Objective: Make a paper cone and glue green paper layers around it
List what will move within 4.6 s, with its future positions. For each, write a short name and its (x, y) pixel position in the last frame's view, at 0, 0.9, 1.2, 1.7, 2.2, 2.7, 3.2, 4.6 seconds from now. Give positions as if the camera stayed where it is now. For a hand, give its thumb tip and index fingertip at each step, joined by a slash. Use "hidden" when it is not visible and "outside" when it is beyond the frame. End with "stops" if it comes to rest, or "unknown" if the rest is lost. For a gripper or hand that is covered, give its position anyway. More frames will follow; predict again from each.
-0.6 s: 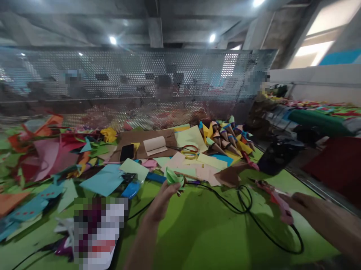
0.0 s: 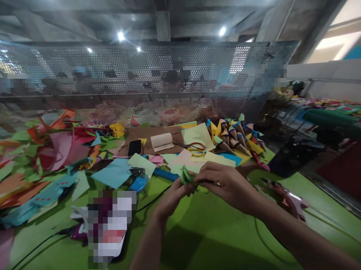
left hand: (194, 184)/(196, 183) (198, 188)/(200, 188) (197, 187)/(197, 187) (199, 187)/(202, 184) (197, 186)/(200, 181) (199, 187)/(201, 178) (200, 189)/(201, 184) (201, 184)/(200, 176)
right hand: (201, 180)/(194, 183) (200, 183)/(197, 187) (201, 181)/(199, 187) (202, 182)/(198, 187) (203, 182)/(199, 186) (206, 181)/(202, 183) (205, 184)/(202, 187) (206, 179)/(202, 175)

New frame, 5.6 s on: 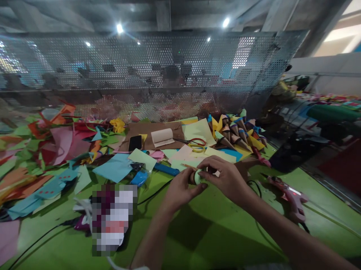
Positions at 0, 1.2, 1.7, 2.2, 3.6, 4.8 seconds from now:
paper cone with green layers: (196, 177) (194, 168) (193, 167) (193, 168) (192, 168) (186, 165)
left hand: (206, 184)/(200, 179) (199, 175)/(198, 171) (197, 173)/(197, 170) (197, 174)/(197, 170) (195, 178)/(196, 171) (191, 173)/(190, 160)
right hand: (201, 171)/(198, 170) (205, 179)/(200, 180) (206, 177)/(202, 176) (201, 177)/(198, 181) (201, 174)/(197, 177) unknown

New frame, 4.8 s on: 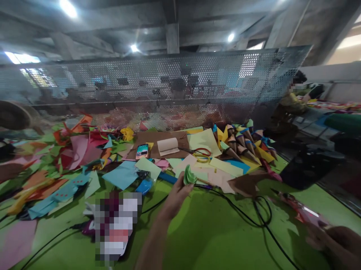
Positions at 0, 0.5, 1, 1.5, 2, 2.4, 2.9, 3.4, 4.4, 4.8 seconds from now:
pink hot glue gun: hidden hidden hidden (232, 187) (226, 188) (224, 188) (225, 188) (224, 188) (226, 189) (245, 185)

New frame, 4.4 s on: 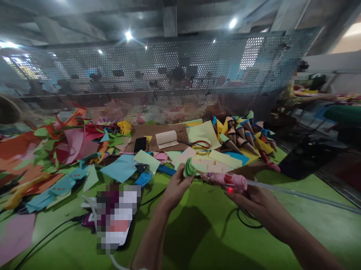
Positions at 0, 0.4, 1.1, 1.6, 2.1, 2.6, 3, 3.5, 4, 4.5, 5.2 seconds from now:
pink hot glue gun: (226, 180) (245, 176) (283, 193) (310, 206) stops
paper cone with green layers: (190, 169) (190, 168) (189, 170) (193, 172) (194, 172) stops
left hand: (193, 177)/(195, 167) (193, 176)/(195, 167) (193, 177)/(193, 175) (195, 182)/(196, 178) (196, 185)/(197, 182) (196, 183)/(198, 179) (195, 183)/(198, 177) (195, 182)/(198, 177) (195, 183)/(199, 176) (197, 185)/(201, 177) (197, 184)/(200, 173)
right hand: (227, 190)/(225, 191) (242, 186)/(240, 193) unknown

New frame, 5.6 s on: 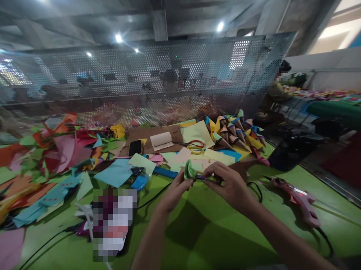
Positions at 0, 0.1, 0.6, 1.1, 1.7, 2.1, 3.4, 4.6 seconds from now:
paper cone with green layers: (190, 171) (190, 170) (192, 167) (196, 170) stops
left hand: (192, 180)/(194, 170) (195, 177)/(195, 168) (194, 178)/(193, 164) (199, 177)/(197, 166) (199, 181)/(195, 172) (200, 182)/(199, 172) (197, 180)/(199, 177) (199, 179)/(199, 174)
right hand: (206, 179)/(204, 178) (204, 181)/(204, 181) (203, 177)/(200, 173) (203, 175)/(202, 177) (205, 178)/(202, 178) (204, 178)/(206, 181) (203, 181)/(200, 182) (206, 190)/(198, 185)

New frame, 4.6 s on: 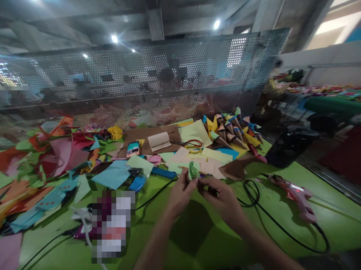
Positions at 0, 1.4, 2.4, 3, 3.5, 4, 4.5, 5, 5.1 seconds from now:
pink hot glue gun: (293, 191) (293, 191) (293, 191) (295, 192) (291, 189) (270, 169) (222, 178) stops
paper cone with green layers: (193, 172) (191, 172) (191, 172) (184, 170) stops
left hand: (196, 178)/(196, 173) (196, 179)/(195, 169) (196, 179)/(195, 170) (189, 177)/(187, 179) (189, 177)/(190, 176) (187, 176)/(189, 175) (189, 176)/(191, 170) stops
right hand: (203, 189)/(195, 184) (207, 186)/(199, 181) (208, 184)/(198, 181) (305, 198)/(311, 203) (290, 195)/(295, 197) (254, 188)/(250, 181) (224, 187)/(221, 192) (222, 188)/(222, 194) (221, 189)/(224, 196)

